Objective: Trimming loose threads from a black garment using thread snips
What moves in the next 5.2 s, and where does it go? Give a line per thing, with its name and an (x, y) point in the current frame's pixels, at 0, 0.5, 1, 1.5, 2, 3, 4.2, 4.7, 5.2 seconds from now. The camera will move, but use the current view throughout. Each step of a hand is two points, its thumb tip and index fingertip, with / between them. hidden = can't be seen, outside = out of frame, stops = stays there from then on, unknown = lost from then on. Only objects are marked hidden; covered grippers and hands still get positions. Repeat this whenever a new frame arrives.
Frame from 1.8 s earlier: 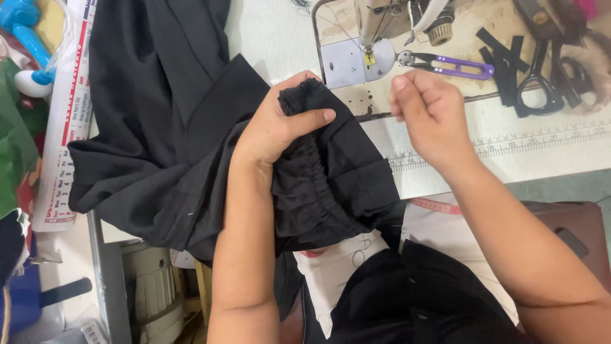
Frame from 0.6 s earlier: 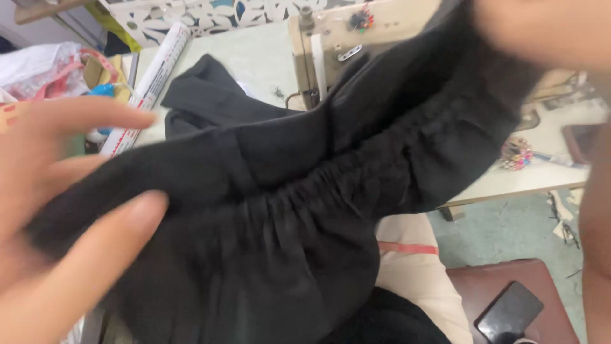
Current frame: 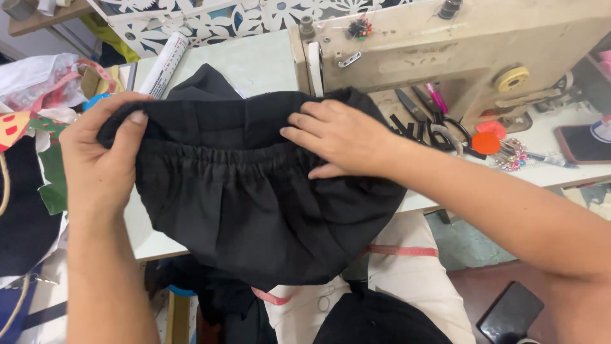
black trousers: (263, 191) (304, 210) (299, 215) (303, 218) (307, 221) (319, 207) (325, 203) (328, 207) (327, 212)
purple thread snips: (358, 130) (358, 130) (358, 130) (359, 117) (376, 113) stops
left hand: (139, 115)/(149, 101) (256, 218)/(249, 221) (217, 177)/(214, 166) unknown
right hand: (310, 174)/(289, 132) (372, 165)/(371, 163) (373, 185)/(384, 167) (365, 144)/(370, 136) (319, 64)/(301, 42) (364, 176)/(383, 159) (316, 170)/(314, 166) (319, 176)/(318, 176) (323, 182)/(332, 169)

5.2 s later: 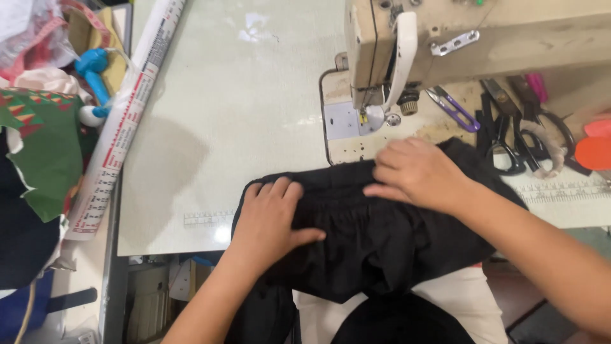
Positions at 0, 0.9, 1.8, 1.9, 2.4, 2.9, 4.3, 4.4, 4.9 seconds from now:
left hand: (319, 242)/(301, 198) (256, 208)/(219, 196) (257, 197)/(256, 188) (258, 197)/(256, 188) (252, 202)/(251, 191) (255, 205)/(257, 193) (270, 221)/(265, 207) (265, 226)/(264, 205) (258, 238)/(272, 199)
right hand: (366, 192)/(378, 174) (355, 188)/(359, 162) (366, 195)/(366, 184) (381, 172)/(381, 158) (347, 179)/(337, 174) (353, 190)/(342, 185) (350, 200)/(346, 200) (351, 198)/(346, 195) (353, 188)/(341, 187)

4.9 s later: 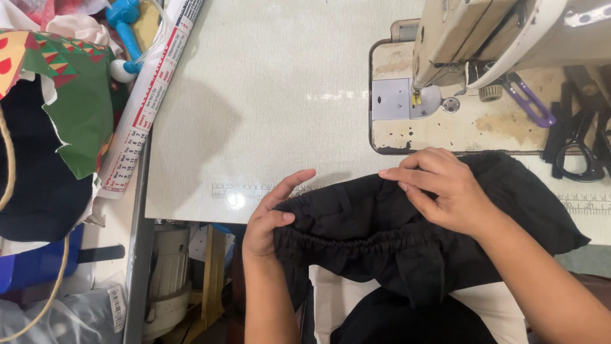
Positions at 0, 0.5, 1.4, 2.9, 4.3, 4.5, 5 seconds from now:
black trousers: (411, 239) (414, 243) (414, 220) (413, 219) (380, 225) (372, 236) (371, 216)
left hand: (290, 221)/(306, 181) (296, 225)/(316, 185) (291, 172)/(288, 162) (381, 210)/(365, 180) (222, 174)/(206, 150) (145, 182)/(105, 147) (189, 138)/(177, 120)
right hand: (401, 179)/(388, 177) (406, 184)/(399, 161) (384, 178)/(384, 154) (456, 182)/(487, 185) (510, 152)/(530, 142) (515, 179)/(559, 151) (508, 142)/(542, 108)

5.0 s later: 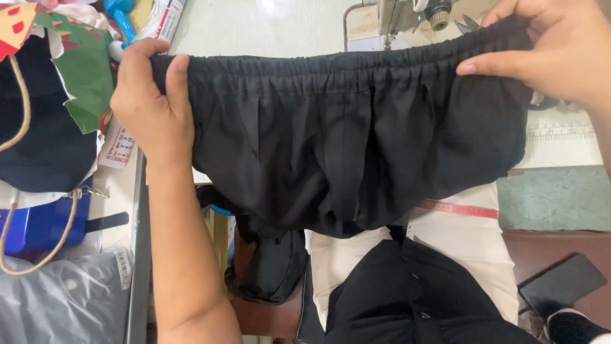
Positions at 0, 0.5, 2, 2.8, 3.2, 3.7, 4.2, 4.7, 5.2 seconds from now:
black trousers: (344, 139) (358, 145) (356, 155) (356, 154) (355, 155) (355, 158) (360, 159) (352, 156) (354, 153)
purple thread snips: (470, 26) (470, 26) (470, 26) (470, 26) (470, 26) (470, 26) (485, 27) (405, 118) (386, 119)
left hand: (175, 57)/(165, 50) (231, 64)/(221, 54) (378, 136)/(362, 85) (354, 127)/(361, 86) (354, 126)/(361, 87) (373, 120)/(370, 113) (369, 115)/(362, 116) (359, 104)/(355, 109) (359, 102)/(354, 109)
right hand: (463, 68)/(488, 30) (442, 85)/(450, 57) (388, 92)/(389, 95) (371, 120)/(380, 118) (371, 126)/(380, 113) (379, 105)/(381, 106) (487, 47)/(492, 36) (396, 130)/(401, 124) (379, 120)/(390, 122)

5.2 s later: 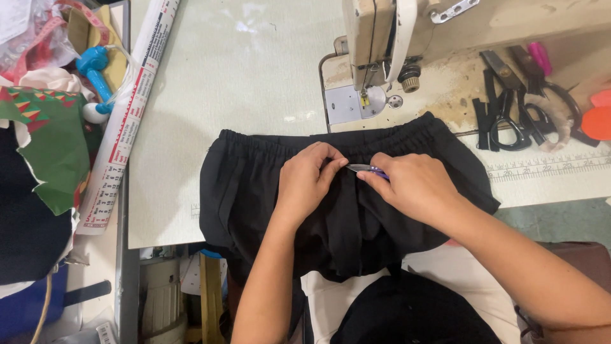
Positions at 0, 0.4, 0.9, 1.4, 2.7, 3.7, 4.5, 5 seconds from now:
black trousers: (344, 201) (348, 205) (344, 207) (359, 215) (362, 219) (261, 194) (233, 173) (274, 166)
purple thread snips: (372, 171) (459, 95) (476, 99) stops
left hand: (344, 159)/(340, 165) (117, 194)/(137, 174) (210, 179)/(213, 176) (232, 204)/(243, 230) (241, 216)/(226, 211) (39, 244)/(10, 253) (63, 62)/(17, 79) (128, 23)/(77, 30)
right hand: (365, 175)/(377, 173) (443, 102)/(468, 87) (438, 164)/(465, 147) (346, 200)/(338, 188) (305, 249)/(305, 219) (321, 232)/(314, 140) (348, 241)/(345, 222) outside/(351, 300)

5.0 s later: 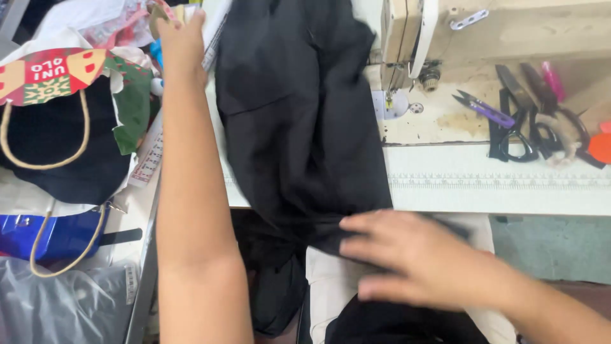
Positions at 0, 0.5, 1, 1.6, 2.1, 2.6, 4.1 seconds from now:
black trousers: (301, 134) (302, 152) (292, 139) (280, 113) (298, 119) (302, 126) (300, 117)
left hand: (206, 4)/(163, 7) (250, 169)/(240, 167) (189, 184)/(186, 188) (127, 95)/(127, 87) (292, 159)/(296, 136) (254, 191)/(222, 183) (276, 144)/(271, 159)
right hand: (363, 279)/(351, 243) (333, 137)/(342, 129) (405, 171)/(427, 167) (368, 82)/(372, 68) (324, 190)/(325, 171) (333, 175)/(337, 166) (321, 136)/(315, 134)

